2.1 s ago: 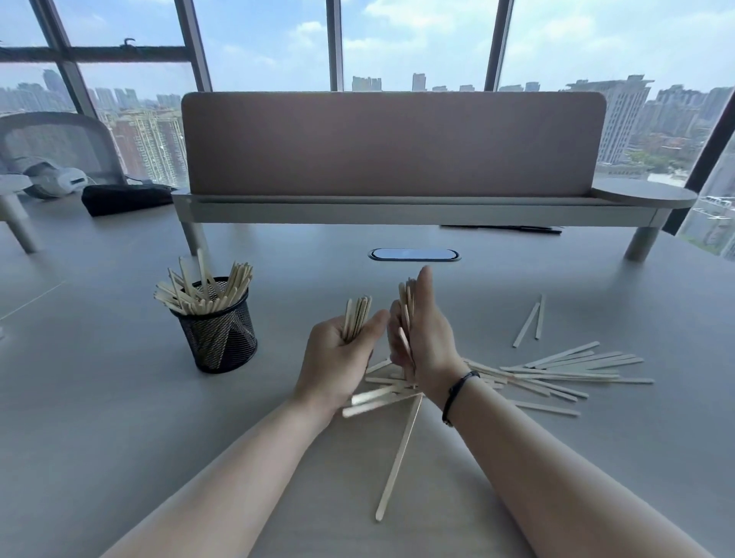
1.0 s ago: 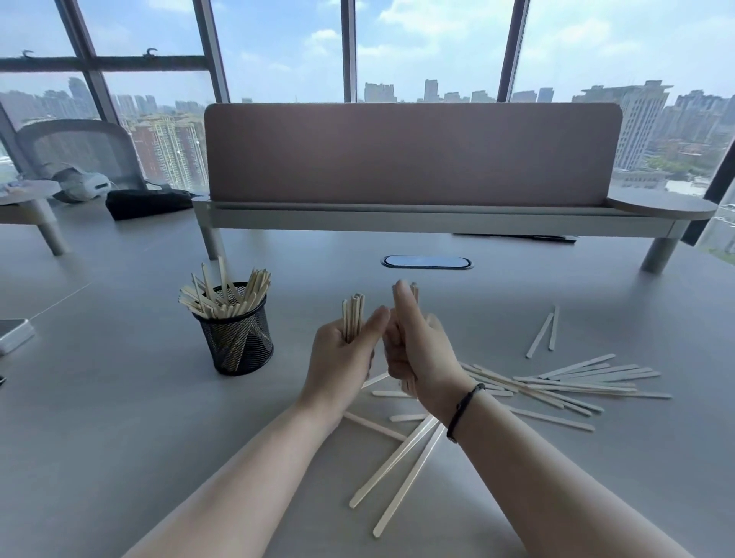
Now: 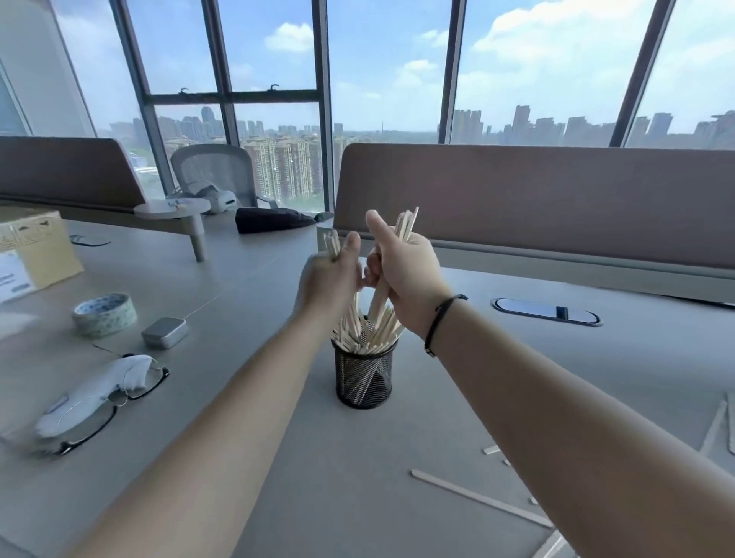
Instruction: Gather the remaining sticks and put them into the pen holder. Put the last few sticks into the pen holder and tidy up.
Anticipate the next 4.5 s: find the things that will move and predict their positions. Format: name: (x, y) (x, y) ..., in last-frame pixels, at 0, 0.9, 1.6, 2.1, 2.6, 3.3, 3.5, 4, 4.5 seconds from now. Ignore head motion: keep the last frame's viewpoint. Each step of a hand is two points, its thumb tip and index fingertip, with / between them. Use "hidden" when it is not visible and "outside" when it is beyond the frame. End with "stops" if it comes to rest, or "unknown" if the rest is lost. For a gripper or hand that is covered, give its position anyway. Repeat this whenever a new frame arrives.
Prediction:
bundle of wooden sticks: hidden hidden (555, 517) (573, 467) (580, 460) (586, 466) (580, 468) (567, 461) (560, 447)
bundle of wooden sticks: outside outside outside outside outside outside outside outside (705, 484)
left hand: (354, 231)/(364, 280) (379, 285)/(375, 300) outside/(561, 437) (607, 508)/(591, 460) (635, 497)/(600, 428) (628, 496)/(596, 435) (631, 507)/(586, 426) (618, 504)/(578, 425) (592, 467)/(580, 434)
right hand: (365, 217)/(385, 252) (421, 319)/(420, 308) (686, 473)/(687, 440) (628, 475)/(629, 429) (602, 465)/(597, 433) (673, 418)/(667, 407) (711, 432)/(716, 441) (681, 493)/(645, 421) (626, 477)/(612, 432)

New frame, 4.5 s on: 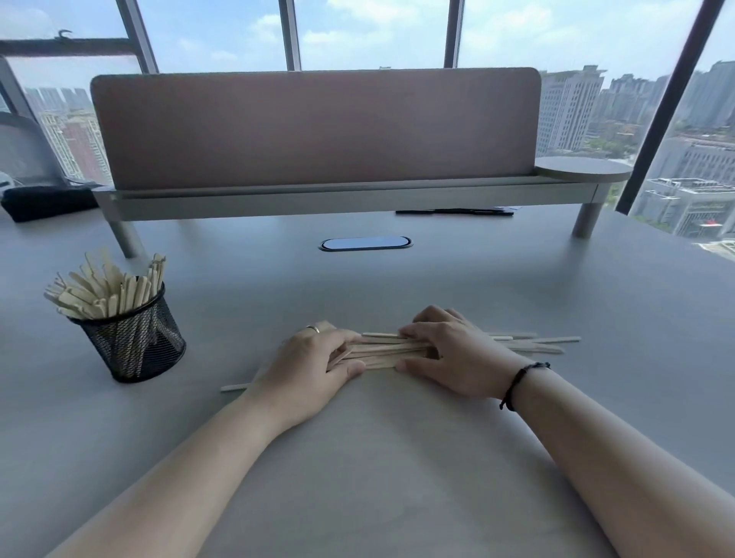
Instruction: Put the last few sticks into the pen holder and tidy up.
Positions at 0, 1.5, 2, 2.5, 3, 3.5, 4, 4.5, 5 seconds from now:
bundle of wooden sticks: (342, 354) (347, 354) (345, 351) (338, 345) (244, 307) (285, 335) (277, 341) (273, 332) (27, 190)
bundle of wooden sticks: (436, 345) (421, 350) (420, 334) (419, 325) (462, 239) (391, 307) (377, 346) (375, 341) (154, 240)
left hand: (365, 362)/(363, 337) (371, 361)/(343, 345) (380, 367)/(346, 342) (365, 335)/(332, 344) (257, 255)/(245, 310) (314, 294)/(286, 346) (312, 295)/(280, 339) (310, 295)/(271, 329) (19, 111)/(23, 191)
right hand: (395, 362)/(395, 329) (371, 363)/(423, 350) (372, 353)/(419, 335) (390, 323)/(412, 324) (431, 199)/(459, 264) (350, 279)/(380, 314) (344, 314)/(375, 353) (348, 301)/(390, 342) (182, 202)/(213, 243)

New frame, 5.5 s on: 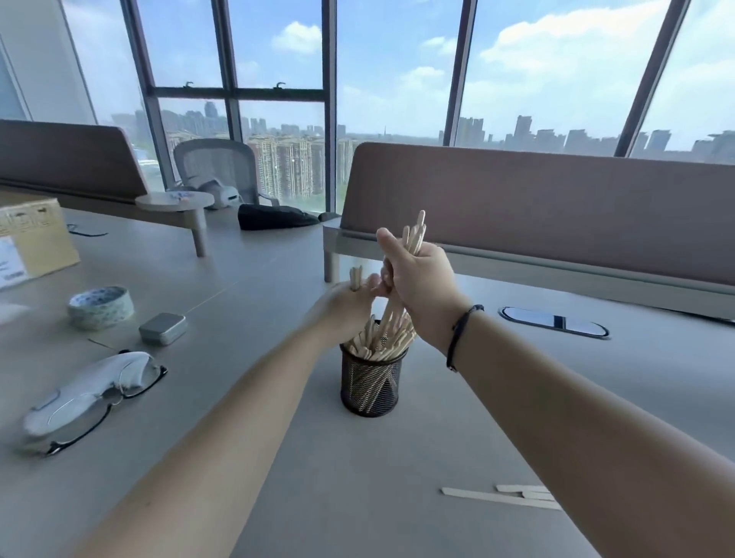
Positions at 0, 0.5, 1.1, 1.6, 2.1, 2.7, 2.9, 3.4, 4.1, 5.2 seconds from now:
bundle of wooden sticks: (402, 276) (379, 331) hidden hidden hidden hidden hidden hidden hidden hidden
small bunch of wooden sticks: (517, 495) (517, 495) (517, 495) (517, 495) (517, 495) (627, 490) (609, 478) (599, 461) (557, 445) (557, 439)
left hand: (380, 275)/(374, 313) (383, 270)/(376, 311) (425, 270)/(428, 282) (432, 288)/(416, 295) (625, 523)/(577, 442) (688, 537)/(668, 482) (669, 523)/(657, 502) (627, 484)/(591, 445) (617, 508)/(600, 459) (607, 473)/(578, 418)
right hand: (378, 232)/(393, 267) (389, 314)/(386, 330) (417, 295)/(421, 328) (505, 366)/(505, 347) (686, 502)/(682, 452) outside/(730, 468) outside/(692, 487) outside/(727, 480) (669, 492)/(656, 478) (657, 401)/(622, 415)

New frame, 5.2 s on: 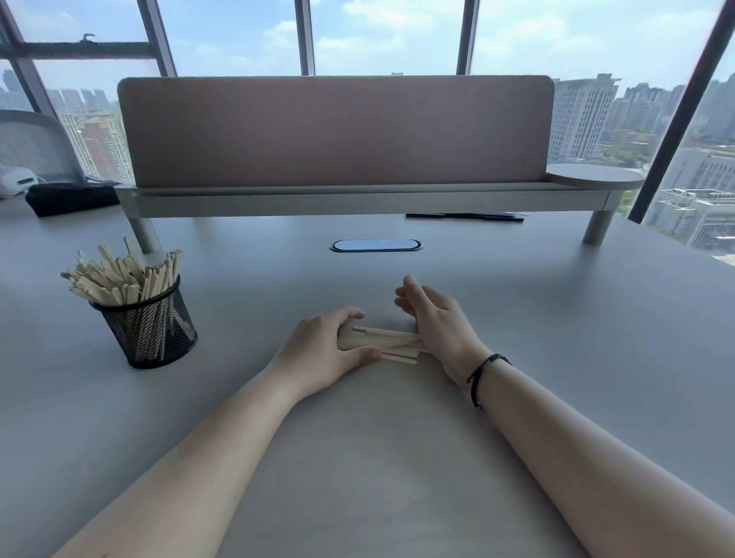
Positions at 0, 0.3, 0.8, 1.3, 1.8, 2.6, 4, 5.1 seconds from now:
small bunch of wooden sticks: (385, 343) (389, 344) (384, 342) (374, 341) (376, 340) (305, 300) (251, 262) hidden
left hand: (378, 350)/(363, 314) (383, 348)/(373, 318) (383, 351)/(372, 326) (386, 346)/(373, 331) (372, 335)/(369, 338) (331, 280)/(296, 322) (226, 215)/(260, 260) (128, 194)/(147, 196)
right hand: (403, 278)/(390, 300) (444, 263)/(416, 278) (397, 270)/(379, 285) (369, 365)/(362, 332) (371, 350)/(381, 344) (366, 346)/(369, 347) (253, 314)/(258, 306) (250, 343)/(251, 333)

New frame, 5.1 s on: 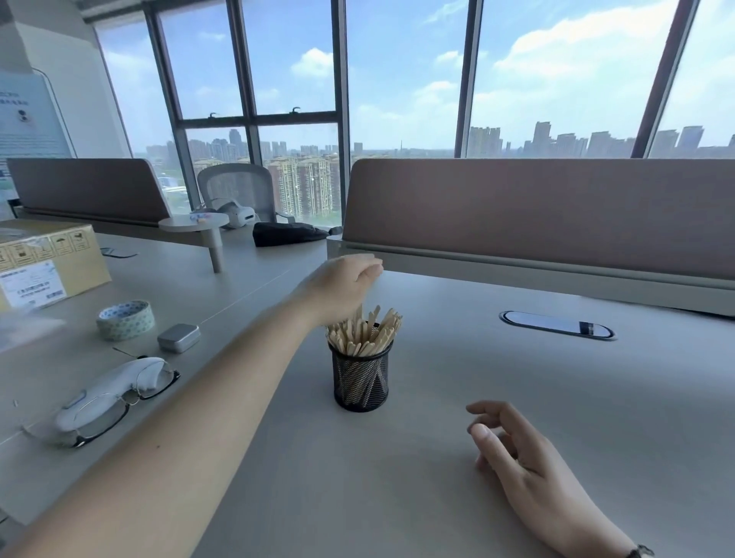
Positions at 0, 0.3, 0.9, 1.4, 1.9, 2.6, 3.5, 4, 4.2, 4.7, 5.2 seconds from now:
black mesh pen holder: (361, 375) (361, 375) (361, 375) (361, 375) (361, 375) (392, 374) (403, 383) (422, 354) (434, 330) (439, 319) (443, 311)
left hand: (377, 265)/(381, 264) (395, 288)/(396, 305) (404, 295)/(407, 277) (433, 327)/(401, 290) (357, 264)/(359, 283) (421, 400)/(363, 351) (426, 406)/(389, 358) (447, 384)/(408, 351) (454, 353)/(421, 330) unknown
right hand: (479, 433)/(465, 415) (485, 435)/(470, 417) (489, 442)/(474, 423) (491, 442)/(477, 428) (494, 443)/(478, 429) (496, 446)/(477, 433) (494, 449)/(475, 442) (472, 468)/(462, 453) (486, 445)/(469, 437) unknown

